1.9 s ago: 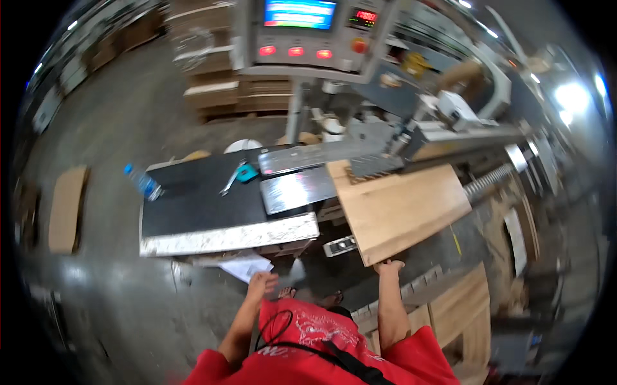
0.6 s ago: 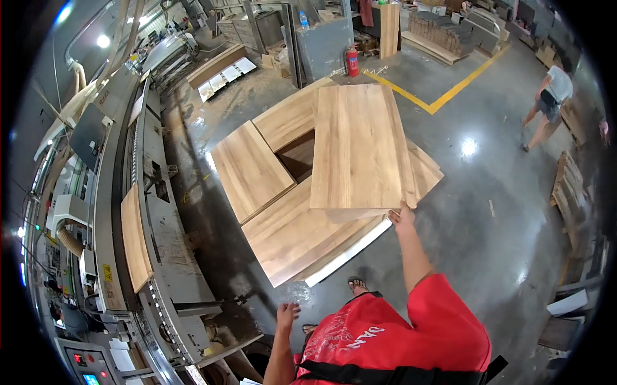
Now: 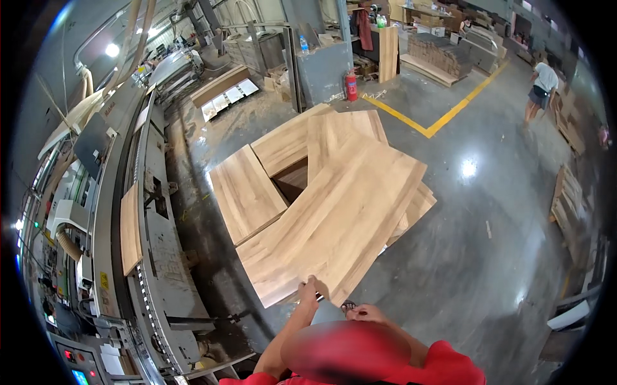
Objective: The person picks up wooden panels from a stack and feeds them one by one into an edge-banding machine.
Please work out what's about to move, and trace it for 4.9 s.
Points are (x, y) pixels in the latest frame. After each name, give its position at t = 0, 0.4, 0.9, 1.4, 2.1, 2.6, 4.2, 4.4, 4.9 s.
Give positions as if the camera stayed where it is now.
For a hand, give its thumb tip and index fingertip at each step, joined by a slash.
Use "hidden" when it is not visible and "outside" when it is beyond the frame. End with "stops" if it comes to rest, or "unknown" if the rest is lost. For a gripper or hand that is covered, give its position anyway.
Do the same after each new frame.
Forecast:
light wood-grain panel: (349, 212) (326, 253) (234, 334) outside outside outside (161, 314) (289, 233) (289, 233)
left hand: (314, 274)/(315, 279) (268, 313)/(273, 313) outside outside outside outside outside outside outside
right hand: (354, 315)/(353, 312) (403, 262)/(391, 268) (301, 306)/(292, 314) (220, 360)/(225, 362) (197, 367)/(203, 367) (200, 359)/(204, 352) (201, 325)/(202, 318) (182, 300)/(198, 302) (304, 314)/(314, 319)

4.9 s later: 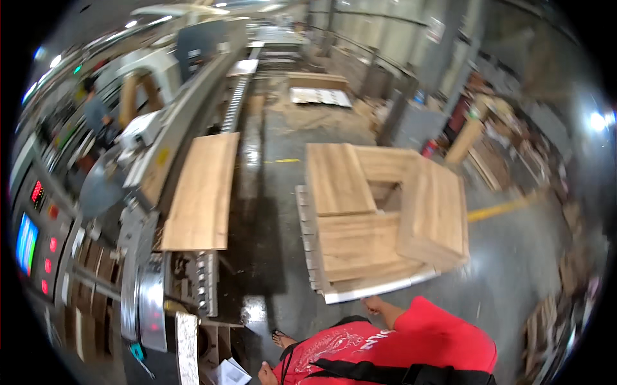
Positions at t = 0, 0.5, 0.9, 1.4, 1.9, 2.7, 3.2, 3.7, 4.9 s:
left hand: (265, 359)/(271, 365) (308, 317)/(309, 325) (338, 338)/(335, 346) (425, 317)/(420, 324) (425, 328)/(419, 334) (422, 331)/(417, 336) stops
right hand: (358, 299)/(363, 307) (435, 277)/(433, 280) (431, 271)/(428, 272) (385, 350)/(394, 348) (383, 355)/(389, 350) (383, 355)/(387, 349) (386, 354)/(390, 347) (386, 353)/(387, 348) (396, 348)/(395, 349)

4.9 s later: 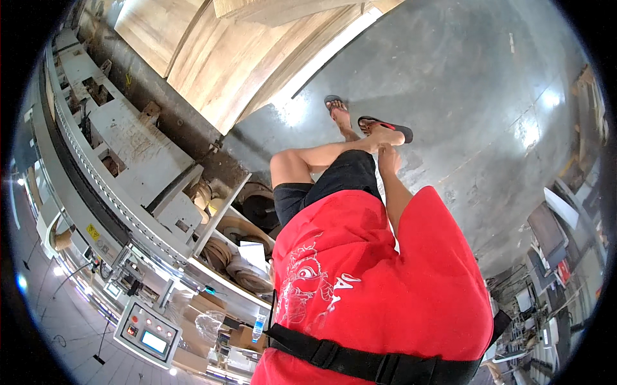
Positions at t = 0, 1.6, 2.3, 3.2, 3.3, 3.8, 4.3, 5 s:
light wood-grain panel: (251, 5) outside outside (206, 211) (208, 231) (215, 269) (205, 279) (165, 265)
left hand: (404, 134)/(398, 141) (261, 225)/(273, 226) (276, 88)/(289, 87) (241, 280)/(247, 273) (254, 291)/(259, 284) (273, 301)/(276, 294) (268, 301)/(276, 295) (237, 288)/(241, 283)
right hand: (382, 148)/(383, 146) outside (344, 111)/(348, 103) (240, 165)/(245, 165) (220, 185)/(227, 183) (196, 239)/(200, 233) (192, 244)/(195, 234) (164, 210)/(166, 199)

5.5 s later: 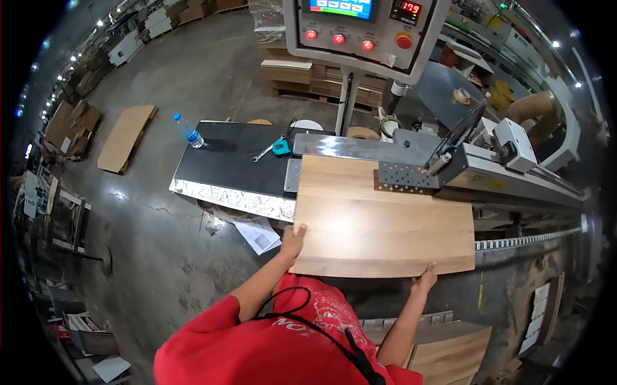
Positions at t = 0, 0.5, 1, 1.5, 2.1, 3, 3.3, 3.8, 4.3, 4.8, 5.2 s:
light wood-grain panel: (386, 221) (426, 231) (523, 239) stops
light wood-grain panel: outside outside outside outside outside outside (274, 357) (230, 234) (254, 188) (318, 168) (391, 175)
left hand: (304, 226)/(300, 229) (259, 250)/(263, 255) (247, 265)/(243, 270) (286, 274)/(282, 277) outside (294, 324)/(293, 319) (229, 261)/(234, 262) (193, 227)/(197, 233) (206, 211)/(207, 215) (214, 213)/(214, 216) (229, 217)/(229, 219)
right hand: (431, 266)/(426, 267) (396, 287)/(386, 267) (312, 351)/(309, 354) outside outside outside (332, 380)/(335, 362) (344, 281)/(337, 270) (352, 257)/(346, 258) (364, 260)/(359, 265) (382, 263)/(379, 265)

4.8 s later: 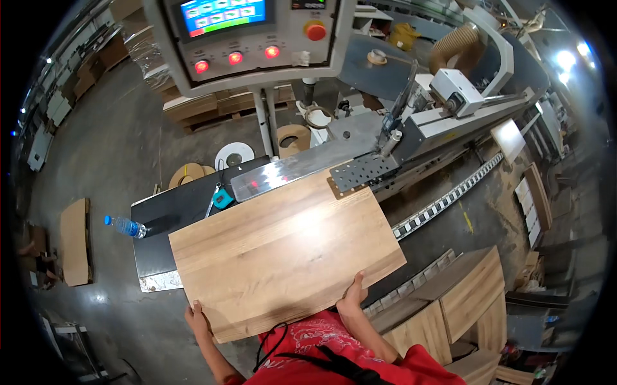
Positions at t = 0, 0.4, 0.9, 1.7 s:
light wood-grain panel: (287, 252) (318, 243) (332, 237) (377, 219)
left hand: (195, 302)/(196, 302) (211, 300)/(212, 301) (224, 289)/(224, 291) (309, 245)/(303, 244)
right hand: (361, 272)/(357, 275) (378, 263)/(375, 264) (396, 245)/(385, 250) (424, 285)/(407, 283)

